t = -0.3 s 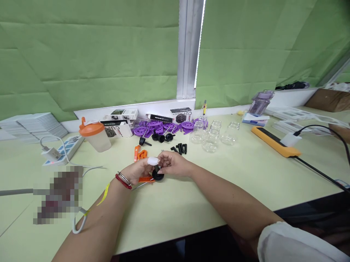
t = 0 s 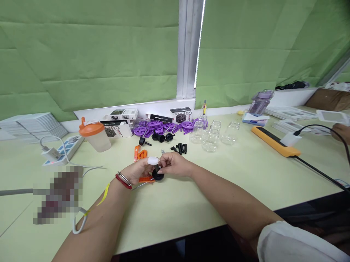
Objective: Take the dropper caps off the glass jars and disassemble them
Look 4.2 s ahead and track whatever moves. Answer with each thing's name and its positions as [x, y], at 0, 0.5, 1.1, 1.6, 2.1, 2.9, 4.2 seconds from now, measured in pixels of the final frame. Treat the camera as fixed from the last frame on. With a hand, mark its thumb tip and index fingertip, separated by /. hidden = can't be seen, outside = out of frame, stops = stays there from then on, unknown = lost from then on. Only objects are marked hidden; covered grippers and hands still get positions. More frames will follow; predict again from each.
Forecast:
black pump cap with orange lever: [157, 174] [157, 174] [157, 174] [157, 174] [157, 175] [156, 148] [123, 147]
left hand: [160, 162]/[161, 166] [161, 162]/[161, 166] [160, 160]/[162, 165] [160, 160]/[161, 165] [159, 160]/[160, 166] [171, 171]/[152, 139] [119, 142]/[118, 146]
right hand: [158, 174]/[163, 167] [159, 175]/[162, 167] [159, 175]/[163, 167] [159, 174]/[160, 165] [158, 174]/[159, 165] [156, 161]/[159, 168] [165, 157]/[166, 161]

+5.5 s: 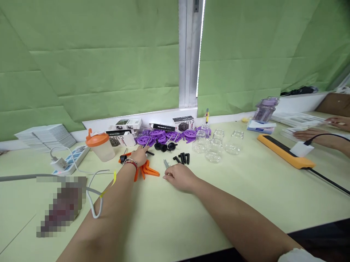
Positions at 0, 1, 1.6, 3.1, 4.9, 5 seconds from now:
round black cap with metal stem: [147, 151] [128, 146] [124, 148] [149, 168] [156, 172] [151, 169]
orange plastic lever: hidden [137, 167] [136, 167] [173, 150] [164, 160] [158, 157]
left hand: [144, 155]/[149, 145] [133, 146]/[130, 141] [133, 150]/[129, 143] [159, 160]/[158, 160] [155, 156]/[160, 157] [151, 153]/[156, 154]
right hand: [165, 176]/[167, 180] [139, 188]/[135, 181] [134, 186]/[133, 182] [180, 158]/[176, 157] [174, 163]/[172, 167] [173, 167]/[170, 168]

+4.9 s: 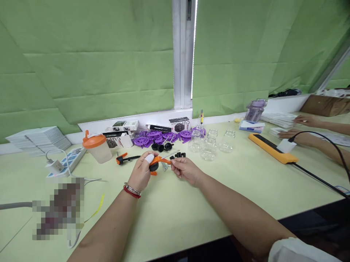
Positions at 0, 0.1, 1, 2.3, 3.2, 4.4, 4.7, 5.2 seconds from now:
round black cap with metal stem: [154, 166] [150, 163] [146, 162] [161, 173] [164, 178] [164, 170] [167, 177] [156, 167]
orange plastic lever: [161, 159] [155, 156] [151, 156] [169, 169] [172, 175] [159, 169] [158, 164] [157, 158]
left hand: [153, 155]/[157, 156] [148, 153]/[153, 153] [145, 152]/[148, 154] [163, 158]/[167, 165] [166, 160]/[171, 168] [158, 155]/[169, 161] [169, 168]/[174, 169] [163, 160]/[160, 160]
right hand: [171, 162]/[168, 166] [170, 166]/[167, 167] [162, 177]/[162, 177] [169, 155]/[170, 149] [165, 160]/[166, 154] [172, 169]/[154, 159] [166, 172]/[153, 165] [185, 148]/[183, 145]

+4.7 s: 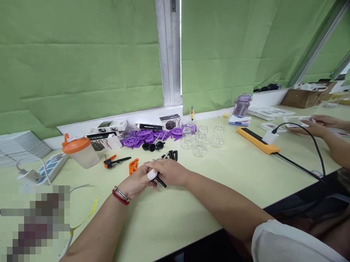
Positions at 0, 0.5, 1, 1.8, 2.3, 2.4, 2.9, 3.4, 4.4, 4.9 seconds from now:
round black cap with metal stem: [158, 178] [147, 168] [143, 167] [141, 165] [141, 165] [140, 163] [141, 163] [142, 163] [144, 153] [146, 155]
orange plastic lever: [148, 166] [147, 159] [143, 158] [143, 155] [144, 156] [144, 156] [144, 156] [145, 156] [142, 148] hidden
black plastic nozzle tube: hidden [176, 144] [179, 152] [159, 168] [157, 168] [158, 168] [158, 167] [159, 166] [155, 168] [157, 173]
left hand: [159, 169]/[165, 169] [154, 161]/[151, 160] [149, 158]/[145, 159] [146, 157]/[143, 158] [148, 157]/[145, 157] [150, 160]/[145, 157] [149, 169]/[144, 159] [151, 168]/[146, 157] [161, 173]/[142, 144] [162, 179]/[145, 146]
right hand: [157, 172]/[143, 167] [176, 146]/[174, 143] [179, 155]/[181, 153] [160, 170]/[157, 170] [158, 171]/[156, 171] [158, 170]/[156, 170] [159, 169]/[156, 171] [159, 168]/[154, 169] [151, 167]/[151, 166] [151, 167]/[154, 169]

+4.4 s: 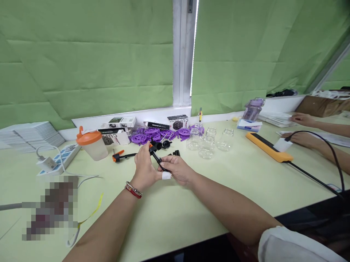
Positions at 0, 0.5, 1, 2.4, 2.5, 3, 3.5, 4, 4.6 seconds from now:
round black cap with metal stem: [153, 150] [154, 152] [156, 153] [157, 181] stops
orange plastic lever: [151, 145] hidden hidden [145, 187] stops
black plastic nozzle tube: [162, 165] [164, 170] [164, 170] [156, 175] stops
small metal pin: hidden hidden hidden hidden hidden [166, 164] [159, 166] [158, 169] hidden
left hand: [167, 171]/[150, 141] [168, 177]/[154, 143] [168, 175]/[157, 144] [159, 168]/[164, 169] [159, 167]/[164, 169] [159, 166]/[164, 169] [159, 165]/[163, 174] [158, 166]/[160, 174] [160, 167]/[160, 173]
right hand: [159, 164]/[158, 163] [159, 164]/[162, 166] [159, 165]/[160, 167] [168, 164]/[168, 168] [168, 164]/[168, 167] [170, 165]/[168, 167] [159, 168]/[157, 168] [158, 174]/[158, 172] [156, 178]/[159, 173]

